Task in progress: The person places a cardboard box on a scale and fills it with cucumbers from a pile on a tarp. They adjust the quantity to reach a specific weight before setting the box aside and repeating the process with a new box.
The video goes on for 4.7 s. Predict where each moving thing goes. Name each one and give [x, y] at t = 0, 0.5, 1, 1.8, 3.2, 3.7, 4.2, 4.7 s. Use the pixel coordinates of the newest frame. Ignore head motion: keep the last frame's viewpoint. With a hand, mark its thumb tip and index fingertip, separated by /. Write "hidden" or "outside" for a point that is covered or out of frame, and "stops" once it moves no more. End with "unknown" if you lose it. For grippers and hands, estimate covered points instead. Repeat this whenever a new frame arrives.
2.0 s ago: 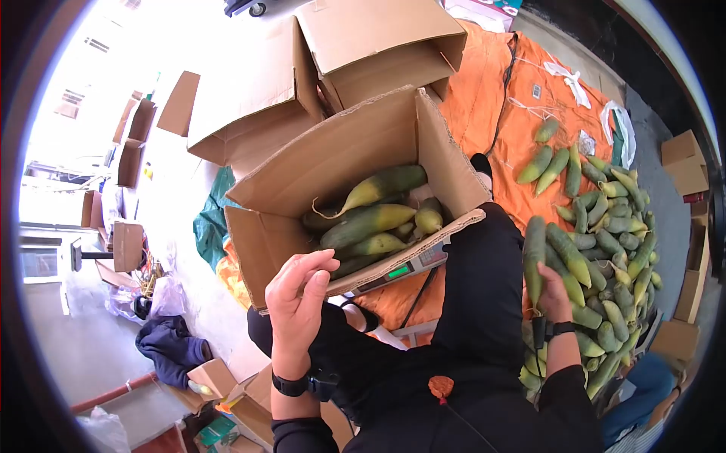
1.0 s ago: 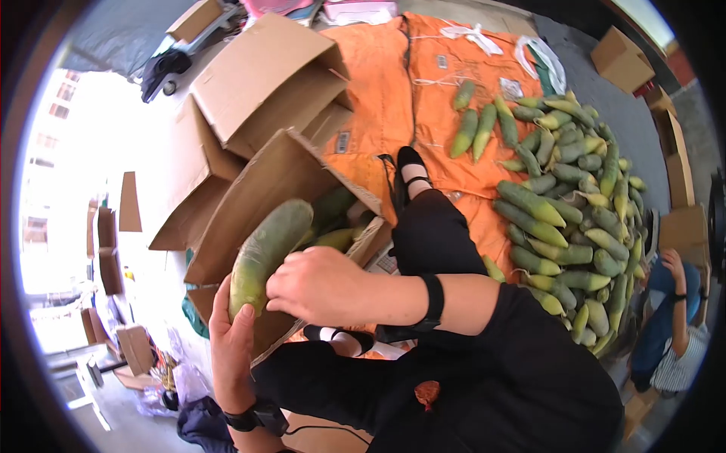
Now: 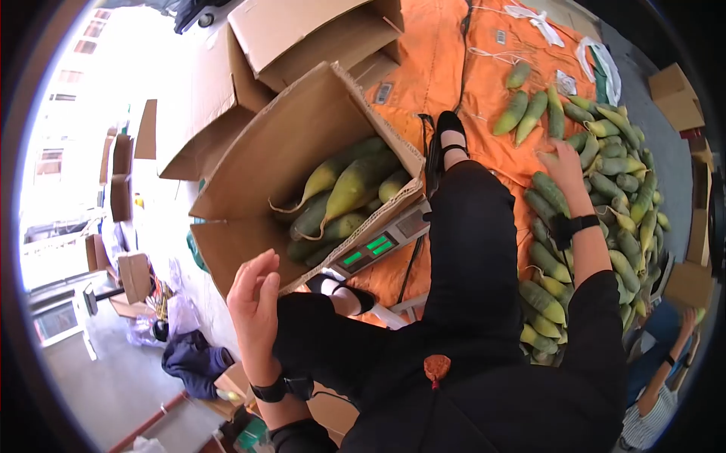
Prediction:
open cardboard box: [306, 181] [306, 181] [306, 181] [306, 181] [306, 181] [318, 174] [330, 156] [320, 178]
open cardboard box: [318, 413] [318, 413] [318, 413] [318, 413] [318, 413] [318, 413] [284, 417] [246, 394]
green cucumber-like radish: [551, 194] [553, 196] [545, 198] [288, 205] [296, 207] stops
left hand: [271, 276]/[271, 254] [283, 262]/[278, 246] [284, 266]/[277, 248] [265, 252]/[236, 201] [266, 310]/[258, 300] [226, 352]/[215, 344] [302, 404]/[282, 406] [248, 410]/[247, 406]
right hand: [542, 154]/[551, 141] [561, 226]/[576, 207] [550, 223]/[552, 223] [294, 252]/[249, 204] [397, 100]/[397, 89] [402, 93]/[399, 84] [410, 83]/[405, 78] [387, 103]/[386, 97]

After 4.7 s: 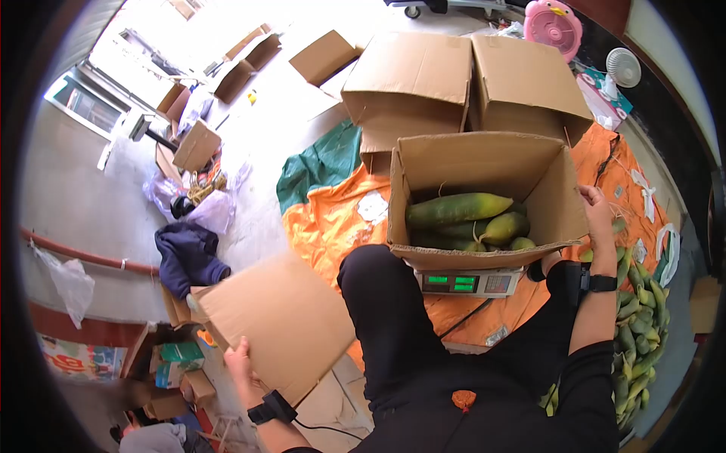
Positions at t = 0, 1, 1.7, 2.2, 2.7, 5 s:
open cardboard box: [278, 323] [426, 24] [445, 46] stops
left hand: [247, 337]/[246, 334] [368, 1]/[374, 6] [432, 78]/[429, 72] [411, 207]/[396, 193] [395, 201]/[376, 206] unknown
right hand: [576, 192]/[574, 188] [575, 187]/[573, 184] [566, 189]/[569, 181] [557, 193]/[564, 177] [570, 189]/[581, 198] unknown

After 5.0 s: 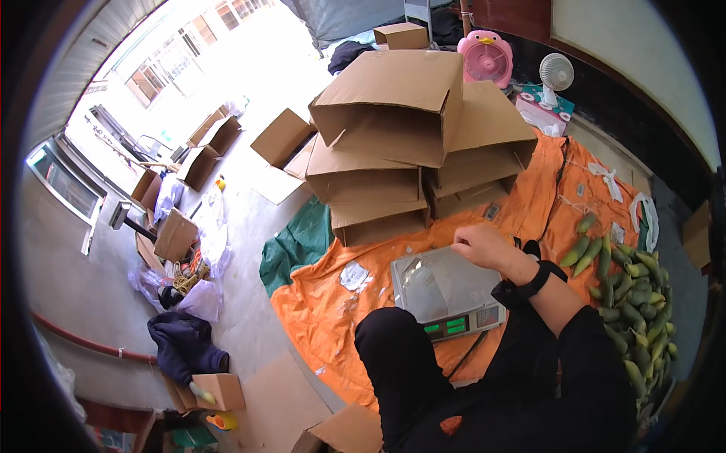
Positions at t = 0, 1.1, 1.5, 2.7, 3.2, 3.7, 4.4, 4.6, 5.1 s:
open cardboard box: [388, 108] [395, 103] [382, 116] [448, 252] stops
long green cucumber-like radish: [597, 327] [597, 327] [597, 327] [597, 327] [597, 327] [589, 332] [586, 327] [594, 296] [531, 214]

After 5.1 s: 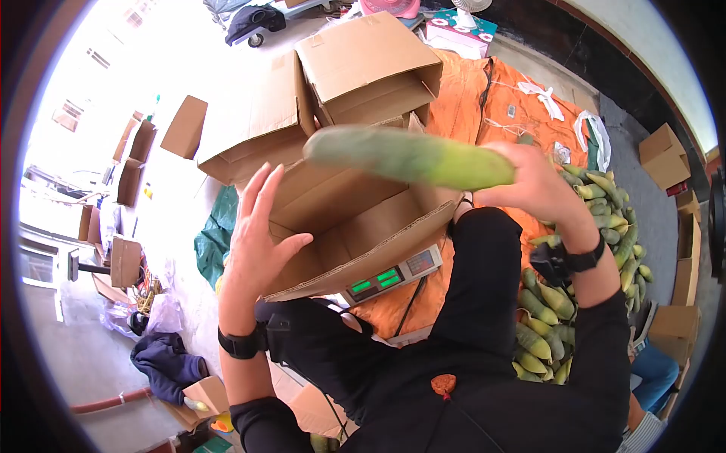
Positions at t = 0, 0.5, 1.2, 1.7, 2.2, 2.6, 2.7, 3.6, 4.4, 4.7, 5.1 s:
long green cucumber-like radish: [411, 159] [345, 223] [357, 238] [364, 246] stops
green cucumber-like radish: [507, 312] [507, 312] [507, 312] [507, 312] [499, 298] [503, 301] [503, 301] [421, 186] [353, 203] [361, 215] [355, 223]
left hand: [301, 235]/[282, 173] [314, 255]/[309, 216] [335, 244]/[335, 225] [342, 249]/[340, 223] [339, 251]/[342, 236] [340, 252]/[343, 235] [341, 252]/[343, 235] [340, 257]/[313, 194] [339, 223]/[332, 193] [341, 231]/[343, 200] [339, 214]/[341, 198]
right hand: [486, 190]/[482, 160] [431, 201]/[428, 177] [438, 220]/[439, 202] [525, 242]/[527, 241] [495, 309]/[504, 302] [491, 321]/[498, 305] [496, 317]/[505, 299] [451, 200]/[448, 151] [509, 271]/[512, 269] [491, 306]/[496, 307] [489, 307]/[494, 306]

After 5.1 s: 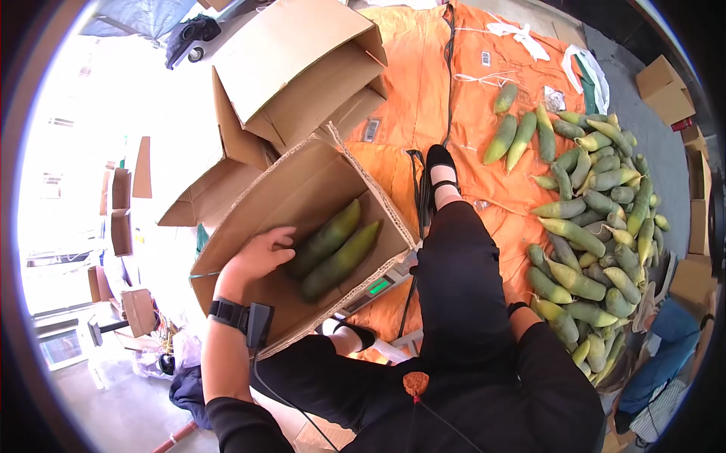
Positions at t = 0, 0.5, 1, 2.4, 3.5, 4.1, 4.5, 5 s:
thick green cucumber-like radish: hidden hidden hidden [506, 316] [518, 270] [407, 167] [262, 268] [288, 288]
left hand: [289, 255]/[290, 231] [272, 313]/[274, 274] [263, 339]/[243, 301] [283, 305]/[287, 275] [269, 305]/[269, 279] [261, 349]/[211, 294] [271, 350]/[237, 292] [298, 323]/[301, 287]
right hand: [493, 294]/[500, 291] [505, 286]/[512, 282] [648, 205]/[651, 174] [519, 295]/[523, 299] [514, 277]/[535, 259] [433, 333]/[490, 156] [332, 319]/[332, 252] [497, 265]/[502, 260]

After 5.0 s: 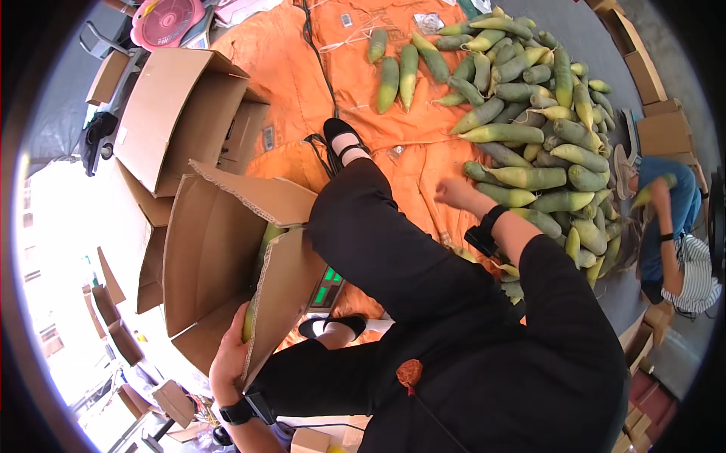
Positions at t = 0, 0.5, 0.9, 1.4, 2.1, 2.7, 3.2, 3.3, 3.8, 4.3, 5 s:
thick green cucumber-like radish: [252, 311] [266, 276] stops
green cucumber-like radish: hidden hidden hidden hidden [385, 56] [260, 178] [193, 283] [210, 259] [265, 241] stops
green cucumber-like radish: [538, 222] [538, 222] [538, 222] [538, 222] [538, 222] [538, 222] [538, 222] [538, 222] [538, 222] [518, 225] [135, 254]
left hand: [261, 337]/[249, 304] [257, 330]/[252, 308] [254, 327]/[247, 304] [244, 327]/[234, 305] [213, 348]/[202, 326] [205, 318]/[191, 300] [178, 303]/[179, 293] [174, 297]/[176, 287] [220, 329]/[219, 316] [234, 333]/[234, 323] [221, 350]/[196, 327]
right hand: [433, 199]/[437, 192] [419, 247]/[416, 243] [426, 243]/[423, 242] [446, 231]/[443, 235] [462, 46]/[434, 62] [181, 323]/[184, 321] [202, 318]/[192, 316] [240, 267]/[230, 265] [500, 186]/[504, 181] [519, 235]/[519, 215] [244, 235]/[172, 151]

